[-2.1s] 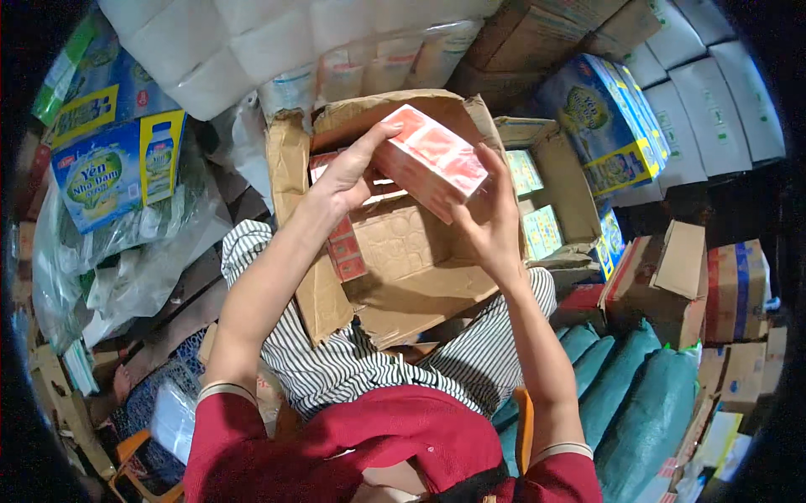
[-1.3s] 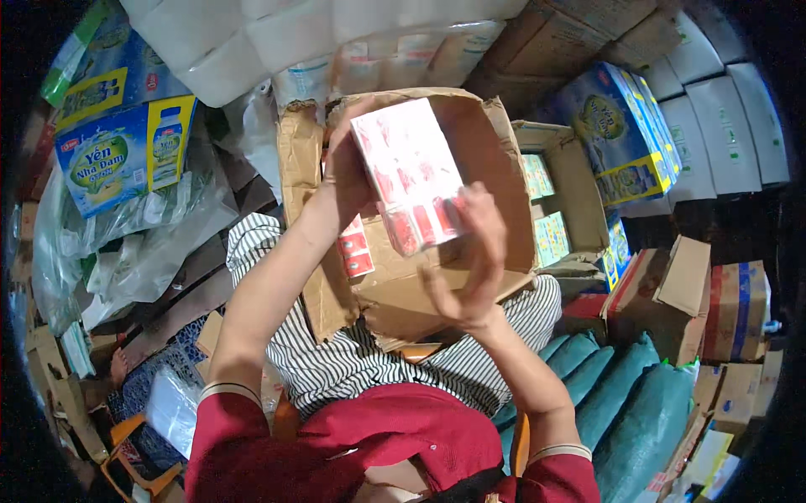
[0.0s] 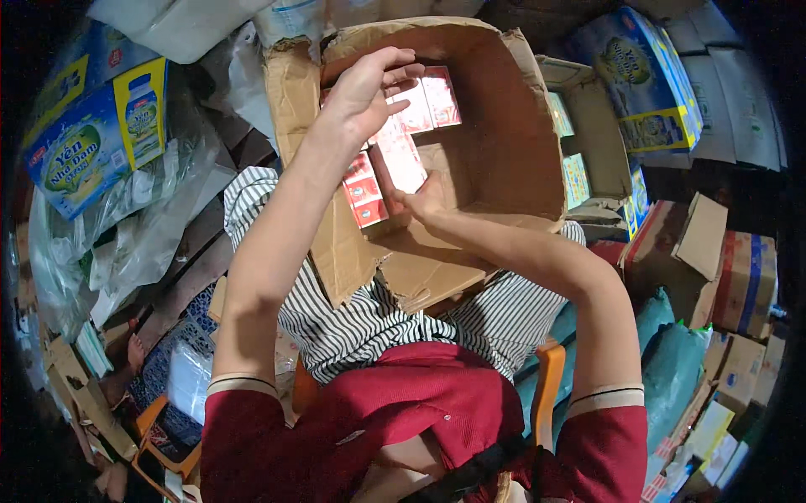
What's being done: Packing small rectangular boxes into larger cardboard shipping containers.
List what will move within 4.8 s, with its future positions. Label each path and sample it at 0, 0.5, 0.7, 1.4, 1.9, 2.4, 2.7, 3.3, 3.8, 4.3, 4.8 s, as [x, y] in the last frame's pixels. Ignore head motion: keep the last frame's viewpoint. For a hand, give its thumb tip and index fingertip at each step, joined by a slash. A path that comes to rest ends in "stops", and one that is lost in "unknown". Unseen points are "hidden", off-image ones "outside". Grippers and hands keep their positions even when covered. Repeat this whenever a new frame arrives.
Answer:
red and white shrink-wrapped pack: [398, 163] [388, 173] [387, 169] [427, 195] stops
light green medicated oil box: hidden hidden hidden [654, 478] [654, 478] [657, 474] [656, 476] [702, 451] [587, 188] [517, 163] [506, 125]
left hand: [401, 52]/[412, 55] [409, 50]/[424, 50] [407, 44]/[420, 44] [636, 250]/[644, 244] [624, 314]/[630, 304] [625, 338]/[632, 329] [620, 333]/[626, 325] [634, 337]/[635, 326] [625, 134]/[634, 194] [518, 128]/[521, 131] [497, 102]/[481, 59]
right hand: [389, 195]/[424, 178] [386, 190]/[410, 175] [389, 199]/[401, 195] [695, 284]/[706, 259] [664, 462]/[662, 468] [649, 466]/[649, 474] [648, 463]/[650, 477] [689, 442]/[700, 456] [614, 249]/[669, 221] [527, 203]/[557, 161] [556, 181]/[601, 119]

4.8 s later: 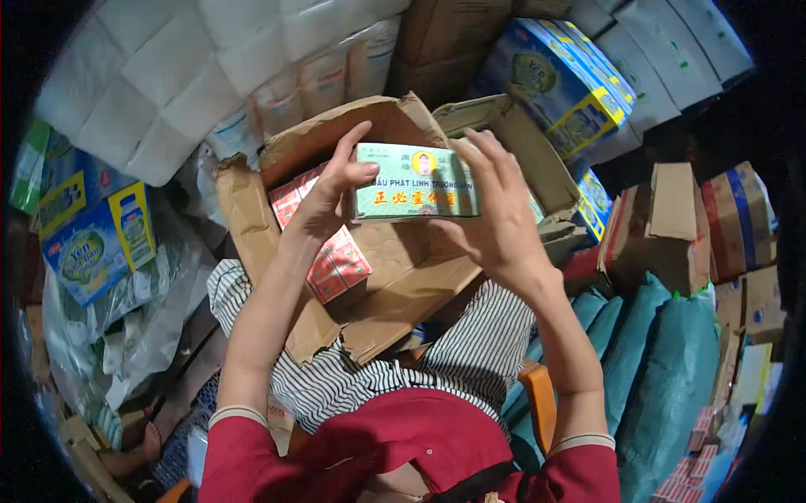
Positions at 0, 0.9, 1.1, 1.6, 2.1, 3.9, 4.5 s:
light green medicated oil box: [416, 182] [398, 217] [447, 210] [494, 155] [522, 171] [494, 179] [497, 182]
left hand: [370, 171]/[371, 134] [379, 178]/[386, 160] [396, 180]/[414, 168] [460, 200]/[459, 193] [477, 197]/[474, 177] [480, 196]/[481, 182] [501, 170]/[499, 158]
right hand: [449, 219]/[458, 147] [431, 261]/[451, 198] [465, 258]/[494, 202] [490, 171]/[522, 165] [512, 165]/[535, 191] [493, 161]/[520, 163] [494, 166]/[524, 167]

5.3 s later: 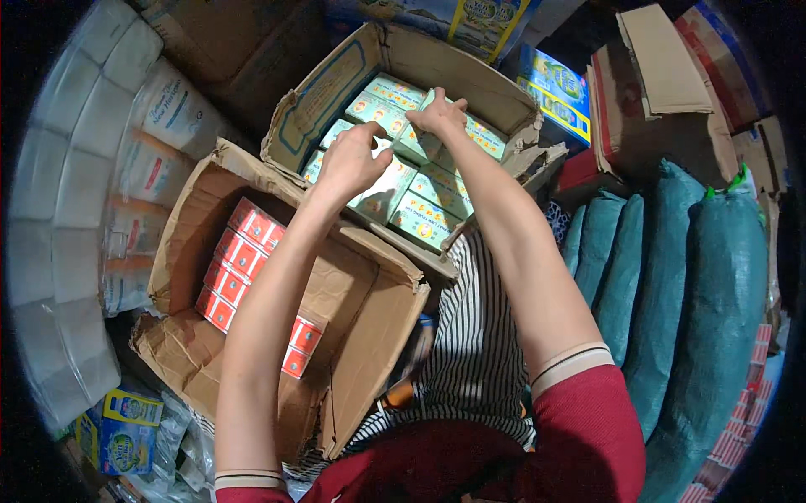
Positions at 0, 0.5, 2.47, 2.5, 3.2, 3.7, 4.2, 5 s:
light green medicated oil box: [426, 131] [415, 132] [422, 125] [421, 123] [419, 126] [419, 128] [418, 127] [423, 113]
right hand: [407, 116]/[441, 93] [406, 114]/[440, 92] [393, 123]/[408, 100] [394, 119]/[409, 98] [404, 115]/[418, 99] [408, 115]/[430, 100] [412, 116]/[431, 99] [390, 154]/[398, 136]

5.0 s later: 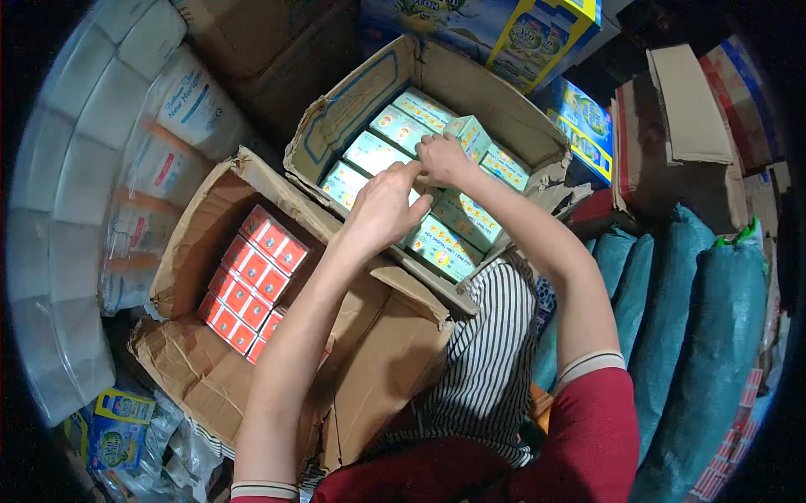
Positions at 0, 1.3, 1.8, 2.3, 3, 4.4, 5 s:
light green medicated oil box: [463, 142] [463, 142] [456, 160] [460, 156] [449, 153] [470, 143] [465, 144]
left hand: [424, 200]/[421, 175] [418, 196]/[412, 174] [415, 193]/[407, 173] [420, 194]/[412, 174] [419, 201]/[414, 177] [405, 165]/[429, 135] [414, 165]/[426, 125]
right hand: [415, 174]/[425, 155] [427, 159]/[427, 157] [442, 132]/[469, 104] [450, 132]/[490, 123] [446, 131]/[482, 113] [445, 182]/[443, 133] [446, 181]/[447, 137]

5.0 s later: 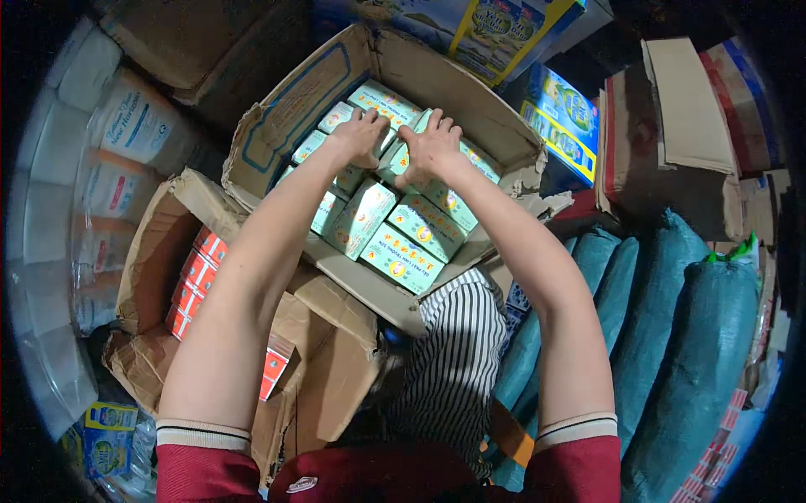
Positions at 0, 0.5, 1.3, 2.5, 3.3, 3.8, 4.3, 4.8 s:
left hand: [371, 165]/[385, 121] [375, 160]/[386, 128] [416, 163]/[415, 124] [406, 160]/[407, 132] [394, 146]/[400, 132] [374, 156]/[393, 138] [365, 170]/[394, 136] [369, 169]/[393, 132]
right hand: [403, 184]/[407, 134] [399, 189]/[407, 129] [414, 115]/[420, 124] [417, 123]/[424, 127] [395, 169]/[415, 106] [393, 191]/[399, 126] [406, 185]/[405, 133] [406, 186]/[406, 132]

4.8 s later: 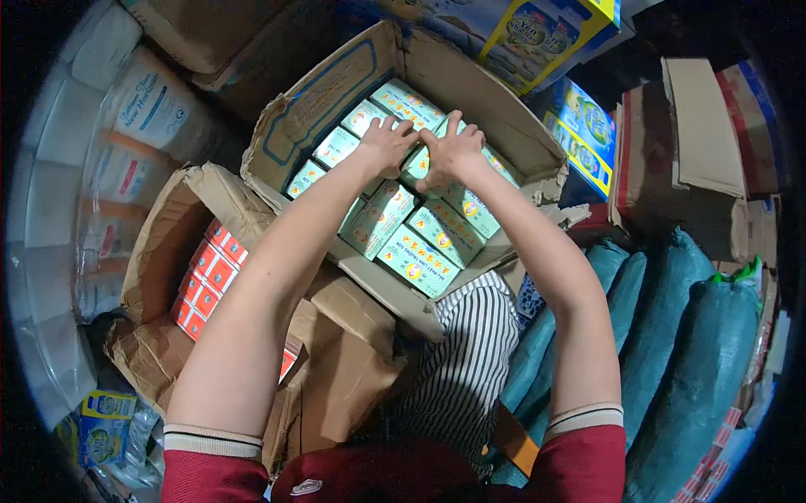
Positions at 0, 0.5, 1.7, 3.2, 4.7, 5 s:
left hand: [388, 169]/[414, 133] [389, 169]/[409, 133] [397, 174]/[412, 145] [270, 326]/[275, 295] outside outside
right hand: [425, 189]/[428, 135] [416, 187]/[424, 124] [419, 223]/[432, 158] [346, 257]/[346, 228] unknown

